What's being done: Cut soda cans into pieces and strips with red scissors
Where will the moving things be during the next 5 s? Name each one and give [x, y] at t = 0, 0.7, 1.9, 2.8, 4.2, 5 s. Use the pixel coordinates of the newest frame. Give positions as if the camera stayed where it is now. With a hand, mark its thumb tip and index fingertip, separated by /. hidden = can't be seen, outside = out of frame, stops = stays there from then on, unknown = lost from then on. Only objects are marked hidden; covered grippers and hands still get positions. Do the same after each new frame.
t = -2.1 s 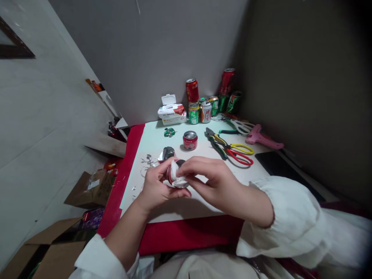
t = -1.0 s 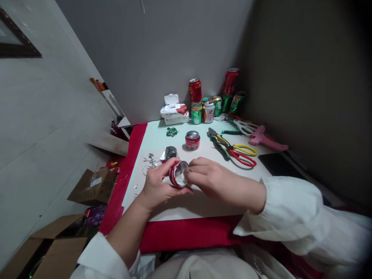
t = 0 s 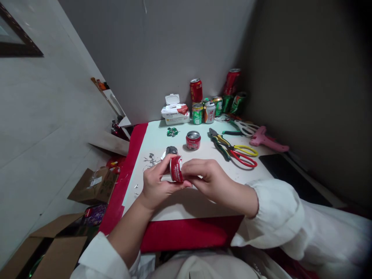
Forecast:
short red soda can top with pull tab: [177, 170] [178, 169] [181, 169] [183, 171] [184, 175] [183, 174]
crumpled white wet wipe: [181, 164] [182, 169] [180, 167] [177, 167] [181, 167] [183, 177]
left hand: [192, 183]/[179, 159] [192, 185]/[180, 159] [193, 182]/[186, 165] [195, 182]/[185, 162] [197, 184]/[183, 162] [198, 187]/[184, 165]
right hand: [181, 179]/[180, 184] [181, 172]/[180, 169] [182, 165]/[188, 171] [188, 173]/[177, 166] [185, 163]/[188, 165] [187, 178]/[188, 181]

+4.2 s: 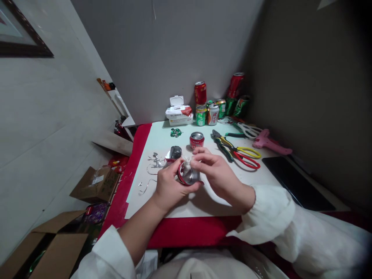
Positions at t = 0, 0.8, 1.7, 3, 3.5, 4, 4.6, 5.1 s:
crumpled white wet wipe: [187, 165] [188, 176] [190, 177] [191, 180] [186, 179] [194, 178] stops
left hand: [201, 183]/[187, 161] [202, 186]/[189, 164] [205, 191]/[190, 165] [204, 196]/[189, 165] [204, 193]/[189, 164] [207, 197]/[191, 165] [207, 195]/[193, 166] [205, 190]/[192, 170]
right hand: [191, 161]/[193, 163] [191, 177]/[192, 179] [196, 178]/[195, 180] [194, 182]/[195, 185] [187, 181]/[185, 181] [197, 177]/[194, 179] [201, 181]/[198, 185] [193, 180]/[195, 183]

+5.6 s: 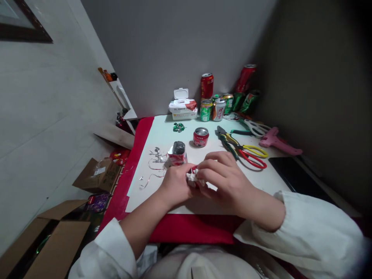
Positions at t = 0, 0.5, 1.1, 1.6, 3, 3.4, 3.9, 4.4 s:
short red soda can top with pull tab: [194, 176] [200, 182] [204, 186] [202, 187] [198, 186] [198, 186] [197, 186] [200, 185]
crumpled white wet wipe: [193, 177] [198, 171] [202, 169] [198, 179] [196, 185] [199, 183] [202, 182] [205, 180]
left hand: [201, 188]/[199, 175] [211, 198]/[197, 181] [219, 207]/[199, 188] [215, 202]/[198, 185] [208, 201]/[202, 189] [209, 204]/[201, 191] [207, 203]/[199, 190] [208, 201]/[205, 182]
right hand: [201, 179]/[201, 183] [201, 167]/[200, 170] [202, 169]/[206, 171] [204, 178]/[202, 181] [202, 184]/[199, 186] [198, 192]/[195, 194] [196, 189]/[192, 187] [208, 181]/[206, 184]

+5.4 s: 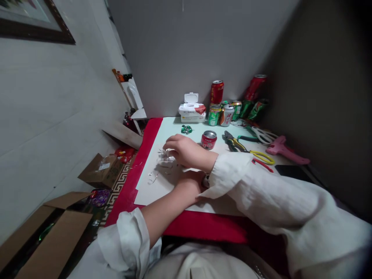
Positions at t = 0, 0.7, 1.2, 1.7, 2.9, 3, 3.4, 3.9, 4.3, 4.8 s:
short red soda can top with pull tab: hidden [206, 172] [222, 158] stops
red soda can half with jagged edge: [187, 154] [187, 154] [186, 153] [190, 150] [173, 155] [172, 155] [174, 158] [175, 161] stops
scissors with red and yellow handles: [256, 157] [256, 157] [256, 157] [256, 157] [241, 161] [231, 166] [208, 167] [208, 166] [210, 167] [212, 172]
right hand: [172, 150]/[166, 152] [209, 179]/[200, 163] [188, 161]/[189, 129] [187, 159]/[198, 128] [235, 169]/[230, 170] [222, 182]/[215, 179] [199, 159]/[202, 186] [197, 162]/[208, 184] [197, 169]/[214, 186] [201, 180]/[216, 190]

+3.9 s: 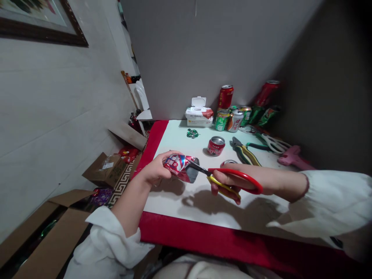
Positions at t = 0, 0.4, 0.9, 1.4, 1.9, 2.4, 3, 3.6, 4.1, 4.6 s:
red soda can half with jagged edge: [181, 167] [182, 168] [181, 169] [179, 168] [181, 169] [175, 159] [173, 158] [174, 160] [174, 160] [176, 156]
scissors with red and yellow handles: [221, 178] [222, 179] [223, 184] [217, 184] [216, 188] [199, 184] [195, 175] [201, 173] [199, 171] [196, 175]
left hand: [170, 178]/[183, 157] [171, 178]/[184, 158] [169, 177]/[183, 155] [166, 176]/[180, 157] [170, 178]/[181, 156] [168, 145]/[173, 148] [165, 144]/[168, 147] [166, 151]/[171, 151] [170, 153]/[175, 154] [168, 148]/[175, 146]
right hand: [208, 173]/[217, 196] [208, 181]/[224, 199] [211, 192]/[226, 203] [206, 177]/[213, 203] [201, 191]/[214, 206] [192, 175]/[193, 200] [181, 168]/[190, 188] [188, 165]/[195, 189] [185, 167]/[194, 187] [186, 161]/[188, 186]

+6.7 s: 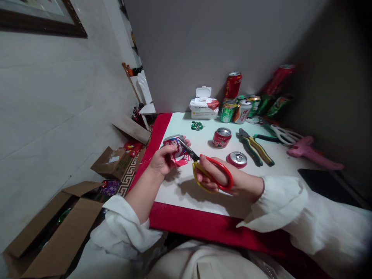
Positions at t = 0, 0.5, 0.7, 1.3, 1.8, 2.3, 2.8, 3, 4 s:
red soda can half with jagged edge: [178, 150] [180, 156] [181, 159] [183, 164] [182, 163] [182, 161] [183, 161] [182, 162] [183, 164]
scissors with red and yellow handles: [206, 166] [219, 161] [222, 163] [222, 167] [220, 166] [219, 165] [219, 165] [220, 165] [216, 169]
left hand: [177, 146]/[183, 139] [174, 140]/[189, 147] [175, 144]/[190, 151] [180, 151]/[194, 157] [177, 152]/[192, 157] [178, 155]/[193, 156] [186, 160]/[192, 156] [183, 158]/[192, 155] [191, 171]/[191, 163]
right hand: [199, 153]/[200, 179] [209, 161]/[217, 178] [212, 169]/[221, 177] [211, 180]/[225, 180] [208, 179]/[223, 179] [207, 178]/[226, 176] [209, 180]/[228, 173] [207, 177]/[228, 172] [202, 179]/[222, 176]

